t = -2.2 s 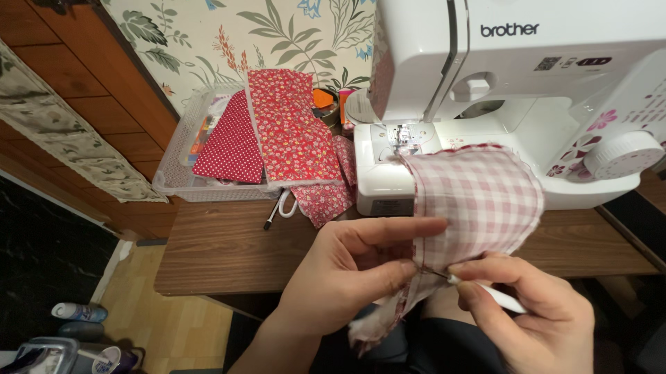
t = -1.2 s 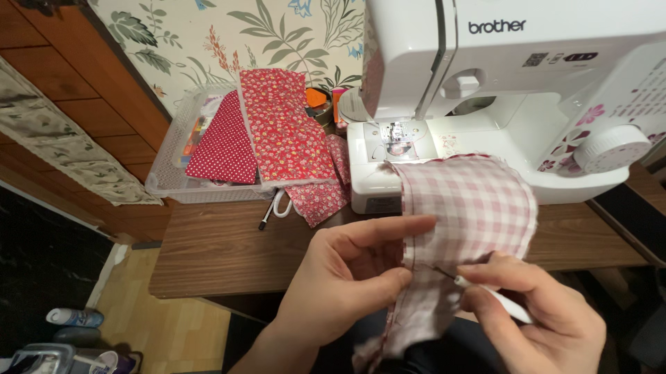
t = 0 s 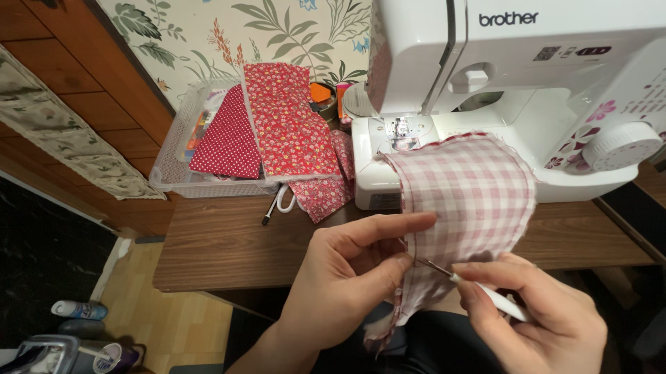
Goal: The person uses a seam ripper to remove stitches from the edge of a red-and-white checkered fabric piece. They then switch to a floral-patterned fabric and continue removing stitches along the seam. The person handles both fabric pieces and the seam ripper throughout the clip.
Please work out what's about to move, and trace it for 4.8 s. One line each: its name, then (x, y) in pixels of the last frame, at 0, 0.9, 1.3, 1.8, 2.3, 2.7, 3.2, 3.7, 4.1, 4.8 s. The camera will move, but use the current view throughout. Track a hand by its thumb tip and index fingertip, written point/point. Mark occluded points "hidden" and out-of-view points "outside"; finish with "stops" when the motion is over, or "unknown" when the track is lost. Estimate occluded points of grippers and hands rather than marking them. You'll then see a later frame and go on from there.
pink-and-white checkered fabric piece: (458, 213) (456, 210) (456, 211) (450, 220) (453, 222) (447, 220) (449, 218) (457, 231) (459, 222) (416, 193)
white-handled seam ripper: (477, 289) (479, 288) (484, 293) (475, 289) (473, 289) (465, 286) (464, 288) (495, 285) (512, 293) (482, 266)
left hand: (408, 263)/(429, 224) (403, 266)/(427, 227) (407, 267)/(426, 225) (404, 263)/(421, 219) (407, 266)/(424, 224) (409, 275)/(425, 224) (413, 281)/(426, 223) (420, 291)/(438, 232) (410, 273)/(430, 230) (378, 253)/(389, 211)
right hand: (466, 290)/(466, 271) (466, 289)/(465, 271) (475, 288)/(466, 273) (463, 291)/(462, 273) (461, 288)/(459, 272) (457, 288)/(452, 269) (456, 289)/(456, 269) (487, 289)/(499, 270) (490, 293)/(506, 272) (452, 254)/(468, 251)

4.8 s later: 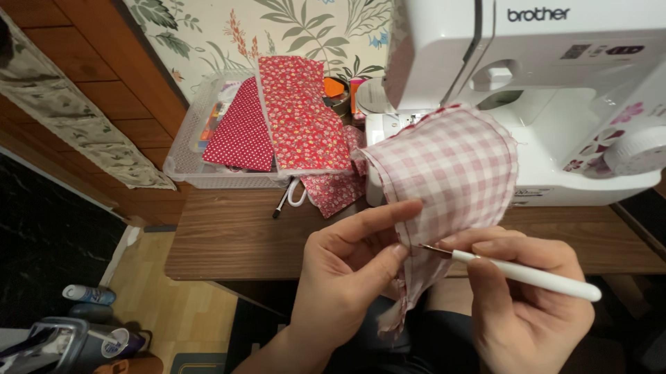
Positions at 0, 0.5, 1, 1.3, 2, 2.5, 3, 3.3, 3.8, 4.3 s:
pink-and-white checkered fabric piece: (442, 192) (456, 120) (424, 33) (425, 31) (449, 29) (438, 37) (445, 39) (441, 38) (436, 47) (440, 42)
white-handled seam ripper: (510, 270) (544, 156) (512, 10) outside outside outside outside outside outside outside
left hand: (401, 252)/(413, 210) (413, 170)/(432, 119) (400, 20)/outside (410, 11)/outside (413, 26)/outside (419, 24)/outside (422, 26)/outside (418, 23)/outside (411, 23)/outside (416, 25)/outside
right hand: (479, 256)/(495, 253) (521, 142)/(522, 151) outside/(500, 17) outside outside outside outside outside outside outside

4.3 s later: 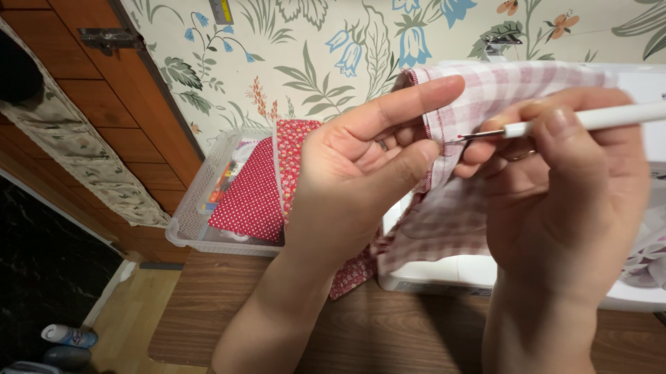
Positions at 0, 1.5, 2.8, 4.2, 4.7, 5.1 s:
pink-and-white checkered fabric piece: (458, 175) (460, 173) (463, 183) (471, 172) stops
white-handled seam ripper: (564, 123) (562, 124) (524, 131) (565, 120) (573, 126) (573, 127)
left hand: (434, 154)/(444, 100) (439, 156)/(449, 100) (451, 164)/(459, 82) (439, 156)/(465, 96) (439, 173)/(458, 100) (437, 168)/(454, 99)
right hand: (554, 127)/(532, 140) (560, 129)/(542, 136) (520, 131)/(503, 125) (564, 110)/(535, 121) (550, 125)/(544, 125) (552, 118)/(545, 119)

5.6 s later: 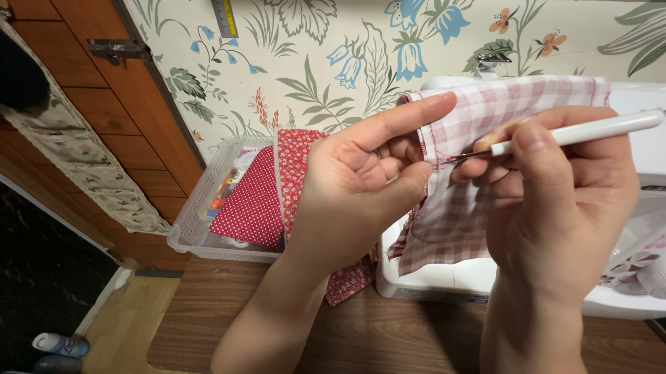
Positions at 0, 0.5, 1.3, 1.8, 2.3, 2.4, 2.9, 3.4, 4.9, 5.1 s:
pink-and-white checkered fabric piece: (463, 183) (466, 186) (479, 177) (493, 178) (476, 185) (476, 187) (481, 189) stops
white-handled seam ripper: (554, 138) (539, 137) (647, 134) (612, 165) (560, 136) (553, 137) (561, 136) (576, 122) (567, 125) (553, 134)
left hand: (430, 175)/(442, 111) (433, 179)/(448, 115) (441, 198)/(450, 112) (439, 191)/(447, 108) (443, 193)/(453, 112) (444, 193)/(453, 108) (452, 185)/(460, 145) (398, 153)/(399, 144) (449, 176)/(454, 99) (447, 177)/(457, 115)
right hand: (537, 131)/(531, 132) (530, 131)/(511, 136) (657, 143)/(649, 151) (598, 154)/(573, 161) (544, 130)/(533, 130) (535, 134)/(525, 133) (556, 132)/(535, 139) (567, 122)/(551, 125) (560, 119)/(545, 117) (539, 127)/(529, 129)

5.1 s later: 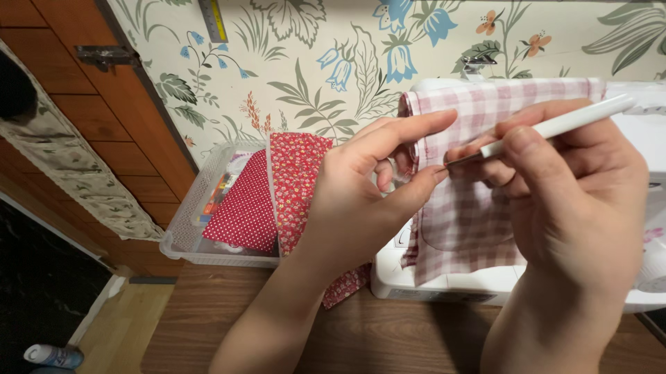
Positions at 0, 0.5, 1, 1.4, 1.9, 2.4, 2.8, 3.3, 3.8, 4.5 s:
pink-and-white checkered fabric piece: (473, 185) (473, 184) (472, 184) (471, 184) (464, 164) (466, 169) (465, 167) stops
left hand: (438, 176)/(446, 115) (439, 181)/(439, 108) (440, 173)/(438, 110) (436, 181)/(439, 108) (432, 179)/(434, 108) (435, 181)/(438, 113) (433, 182)/(439, 112) (433, 182)/(440, 111) (438, 185)/(438, 100) (437, 184)/(441, 101)
right hand: (525, 126)/(516, 127) (531, 122)/(525, 125) (518, 126)/(518, 123) (514, 128)/(513, 128) (522, 134)/(508, 135) (515, 133)/(509, 135) (528, 126)/(529, 117) (522, 127)/(522, 125) (524, 123)/(526, 126) (517, 140)/(517, 145)

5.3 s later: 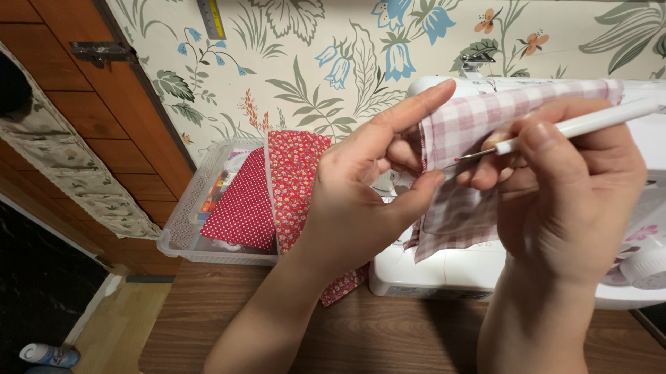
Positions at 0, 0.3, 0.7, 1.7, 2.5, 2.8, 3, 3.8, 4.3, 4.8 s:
white-handled seam ripper: (557, 132) (560, 135) (551, 140) (543, 138) (535, 137) (552, 127) (543, 132) (552, 135) (542, 140) (554, 135)
right hand: (542, 127)/(527, 133) (545, 132)/(531, 143) (524, 138)/(531, 138) (513, 129)/(522, 131) (513, 129)/(514, 132) (531, 122)/(528, 127) (520, 123)/(520, 129) (535, 125)/(525, 132) (522, 127)/(516, 137) (530, 128)/(532, 129)

